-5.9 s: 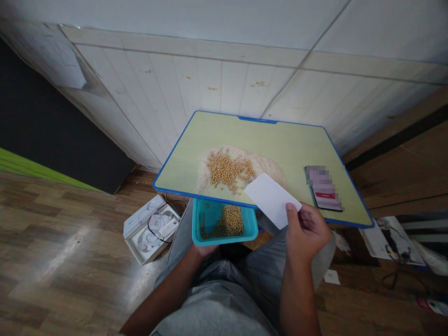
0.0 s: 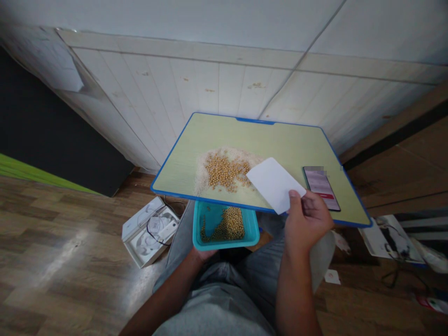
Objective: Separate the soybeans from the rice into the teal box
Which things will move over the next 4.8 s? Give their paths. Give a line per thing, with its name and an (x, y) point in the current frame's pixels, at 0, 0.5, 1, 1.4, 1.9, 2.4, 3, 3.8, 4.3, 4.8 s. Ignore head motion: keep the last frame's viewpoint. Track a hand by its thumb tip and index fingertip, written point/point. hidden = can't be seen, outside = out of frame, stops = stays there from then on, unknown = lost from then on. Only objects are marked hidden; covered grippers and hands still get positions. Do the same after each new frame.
white plastic card: (276, 185) (296, 176) (271, 178) (254, 185) (263, 187) (259, 190) (268, 186) (265, 185) stops
right hand: (292, 189)/(292, 193) (305, 190)/(305, 192) (280, 189)/(280, 189) (263, 194)/(261, 193) (269, 194)/(268, 195) (268, 197)/(267, 197) (278, 195)/(277, 193) (275, 193)/(274, 191) stops

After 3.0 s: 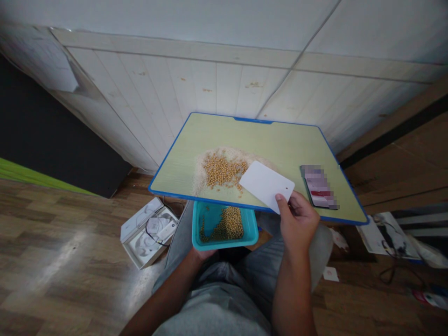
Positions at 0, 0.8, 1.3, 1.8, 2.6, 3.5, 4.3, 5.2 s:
white plastic card: (267, 186) (263, 184) (260, 186) (262, 187) (257, 191) (249, 196) (220, 192) (217, 194)
left hand: (211, 218)/(221, 218) (209, 220)/(220, 217) (209, 218)/(221, 215) (209, 219)/(220, 216) (210, 215)/(221, 212) (208, 218)/(221, 212) (205, 209)/(216, 204) (202, 206)/(216, 202)
right hand: (277, 194)/(275, 192) (273, 193)/(272, 190) (270, 194)/(270, 191) (272, 194)/(272, 191) (268, 198)/(267, 195) (262, 201)/(261, 199) (235, 198)/(230, 200) (234, 200)/(228, 201)

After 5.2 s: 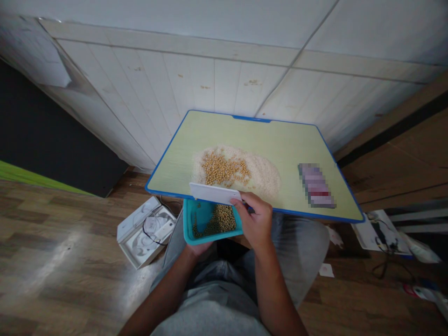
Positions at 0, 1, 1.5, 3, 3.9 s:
white plastic card: (216, 193) (264, 186) (256, 196) (270, 178) (264, 178)
right hand: (232, 198)/(226, 200) (266, 198)/(270, 198) (263, 206)/(267, 206) (272, 188)/(275, 190) (270, 187)/(271, 185)

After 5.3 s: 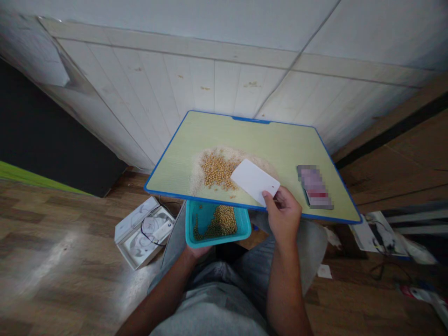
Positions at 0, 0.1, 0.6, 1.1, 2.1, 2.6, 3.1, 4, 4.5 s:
white plastic card: (255, 181) (253, 182) (250, 185) (250, 185) (244, 189) (242, 192) (240, 192) (244, 185) (236, 188)
right hand: (262, 191)/(261, 190) (262, 191)/(260, 189) (260, 193)/(259, 191) (260, 193)/(259, 192) (255, 196)/(254, 198) (254, 197)/(253, 200) (253, 198)/(251, 200) (255, 195)/(253, 196) (249, 197)/(247, 197)

